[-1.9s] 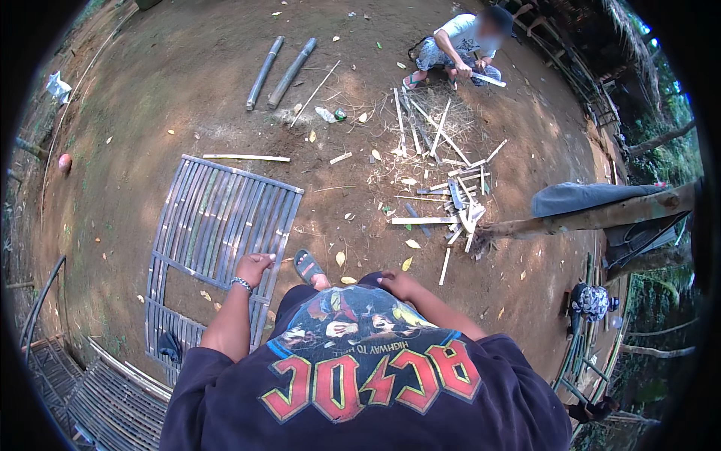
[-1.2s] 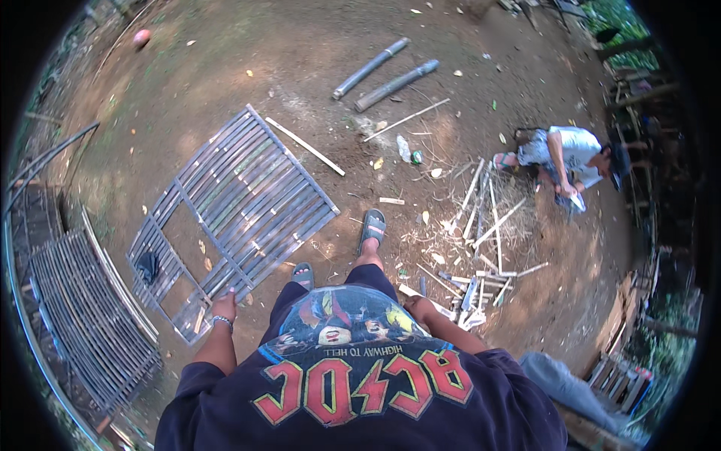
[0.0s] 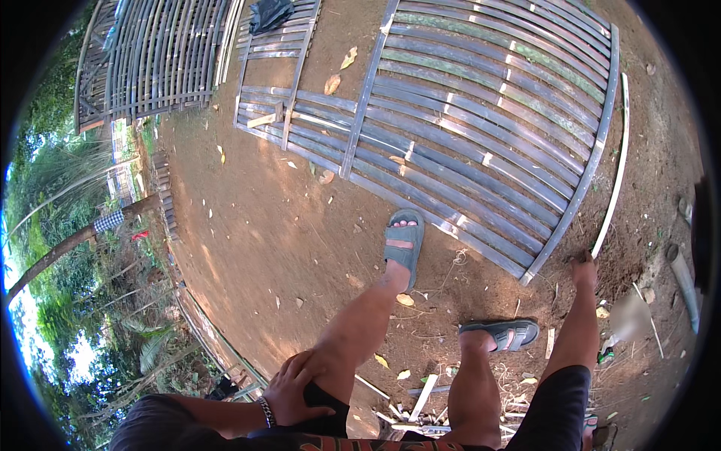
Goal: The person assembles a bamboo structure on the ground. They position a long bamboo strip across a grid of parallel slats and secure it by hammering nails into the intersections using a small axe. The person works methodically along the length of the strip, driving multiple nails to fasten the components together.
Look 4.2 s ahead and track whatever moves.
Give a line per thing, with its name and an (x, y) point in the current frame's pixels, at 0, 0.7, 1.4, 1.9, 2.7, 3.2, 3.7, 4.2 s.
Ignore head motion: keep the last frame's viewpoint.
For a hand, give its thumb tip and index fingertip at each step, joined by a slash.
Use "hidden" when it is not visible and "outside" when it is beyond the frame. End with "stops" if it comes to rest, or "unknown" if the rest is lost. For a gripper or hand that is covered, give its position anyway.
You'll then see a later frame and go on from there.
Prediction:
long split bamboo slat: (622, 163) (567, 255) (543, 407) outside hidden hidden hidden hidden
left hand: (333, 415)/(321, 365) (330, 394)/(326, 355) (375, 359)/(392, 320) outside outside outside outside/(174, 447) unknown
right hand: (573, 260)/(588, 250) (507, 313)/(521, 301) (350, 410)/(368, 394) (331, 414)/(340, 409) unknown

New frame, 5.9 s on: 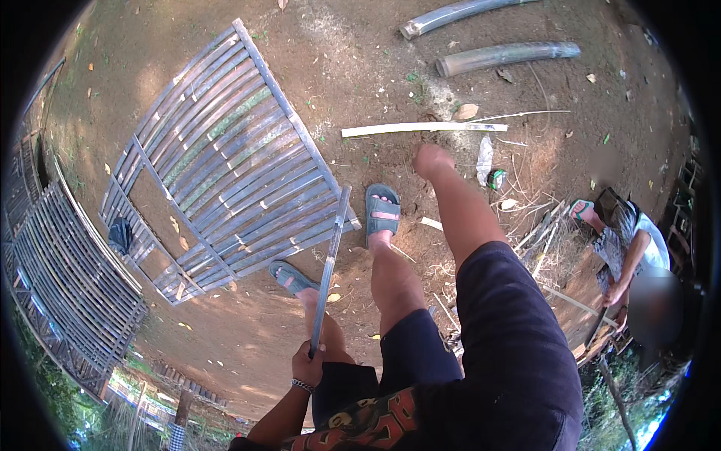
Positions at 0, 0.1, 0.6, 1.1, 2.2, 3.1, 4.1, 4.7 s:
long split bamboo slat: (329, 268) (328, 266) (294, 239) (231, 285) (173, 362) (145, 310) (132, 276) (135, 262)
long split bamboo slat: (425, 126) (422, 123) (402, 132) (327, 252) (214, 343) (153, 275) (165, 241) (161, 243)
left hand: (321, 347)/(317, 346) (323, 343)/(318, 342) (312, 316)/(311, 316) (253, 309)/(258, 308) (188, 366)/(191, 367) (162, 337)/(165, 341) (147, 290)/(151, 293) (150, 286)/(153, 288)
right hand: (417, 161)/(421, 154) (421, 139)/(420, 132) (414, 136)/(412, 129) (328, 249)/(319, 246) (229, 334)/(220, 328) (172, 287)/(168, 278) (178, 241)/(173, 238) (173, 243)/(167, 238)

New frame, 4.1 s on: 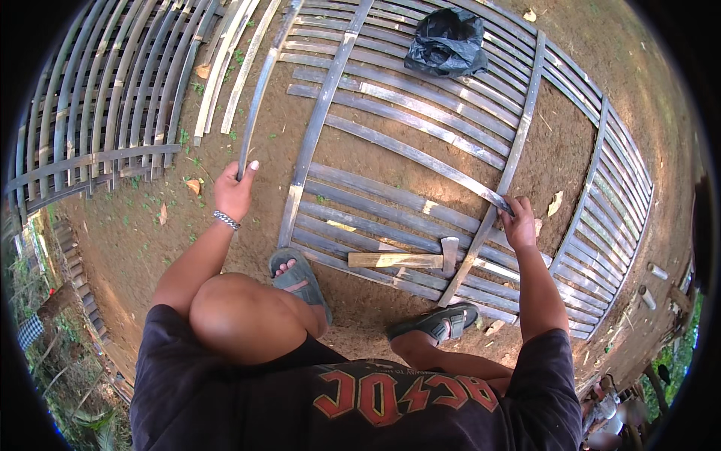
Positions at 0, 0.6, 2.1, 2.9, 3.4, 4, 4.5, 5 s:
long split bamboo slat: (258, 96) (309, 90) (318, 133) (354, 200) (409, 159) (409, 156) (396, 148) (395, 148)
long split bamboo slat: (412, 153) (395, 143) (385, 127) (395, 128) stops
left hand: (253, 164)/(248, 178) (272, 167)/(262, 172) (258, 201)/(252, 196) (293, 209)/(293, 193) (283, 175)/(279, 137) (272, 195)/(266, 165) (279, 199)/(275, 171) (281, 195)/(279, 169)
right hand: (502, 212)/(503, 198) (484, 196)/(486, 180) (474, 173)/(477, 157) (427, 214)/(426, 193) (496, 223)/(500, 211) (486, 208)/(488, 196) (469, 189)/(473, 178) (454, 181)/(456, 171)

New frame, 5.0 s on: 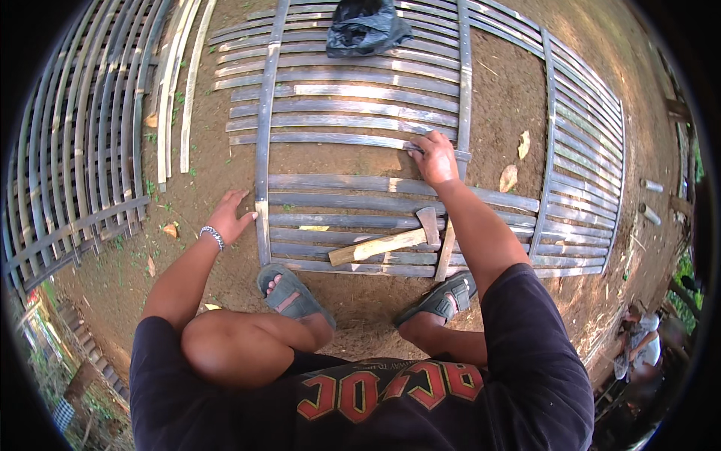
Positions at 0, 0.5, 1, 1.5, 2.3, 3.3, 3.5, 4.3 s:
left hand: (252, 216)/(244, 191) (259, 203)/(252, 179) (252, 201)/(242, 179) (249, 137)/(224, 123) (253, 145)/(232, 130) (251, 148)/(231, 129) (250, 138)/(229, 120) (246, 137)/(229, 116)
right hand: (414, 153)/(413, 142) (392, 148)/(390, 138) (420, 150)/(415, 137) (458, 157)/(473, 149) (456, 154)/(476, 147) (453, 154)/(475, 148) (459, 149)/(479, 147) (457, 146)/(476, 140)

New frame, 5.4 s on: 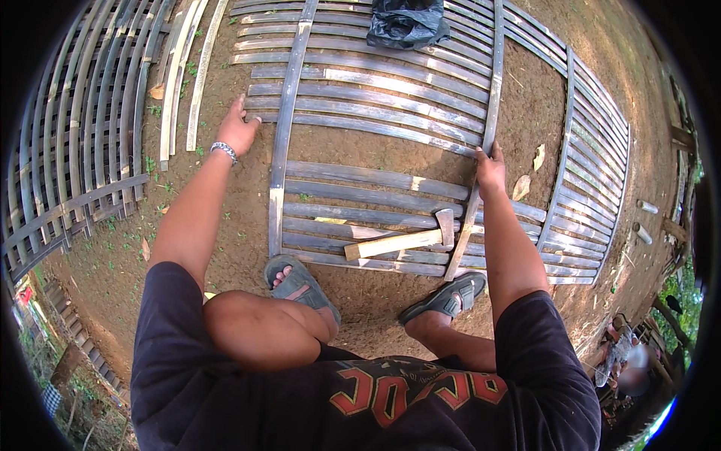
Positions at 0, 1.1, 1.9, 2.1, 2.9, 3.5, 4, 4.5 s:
left hand: (257, 118)/(239, 96) (259, 124)/(241, 100) (246, 128)/(229, 103) (236, 132)/(219, 108) (324, 147)/(327, 108) (423, 136)/(431, 123) stops
right hand: (476, 147)/(493, 141) (475, 157)/(494, 150) (481, 170)/(493, 164) (484, 170)/(496, 165) (464, 175)/(473, 163) stops

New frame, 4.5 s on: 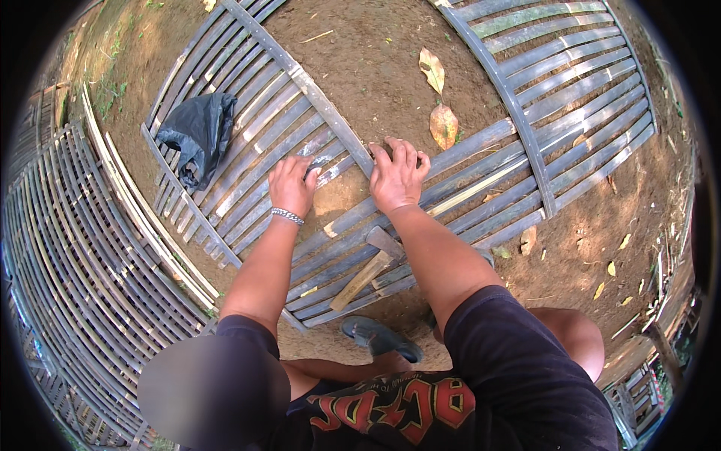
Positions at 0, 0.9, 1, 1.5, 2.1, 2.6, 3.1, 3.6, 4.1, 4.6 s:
left hand: (314, 172)/(310, 160) (317, 171)/(311, 159) (318, 171)/(311, 159) (320, 167)/(308, 150) (353, 151)/(312, 134) (357, 142)/(307, 119) unknown
right hand: (378, 165)/(373, 147) (379, 164)/(375, 146) (379, 163)/(375, 146) (383, 163)/(377, 145) (384, 162)/(380, 145) (386, 162)/(382, 145) (387, 164)/(383, 146) (389, 162)/(384, 145) (389, 157)/(392, 134) (155, 164)/(145, 169)

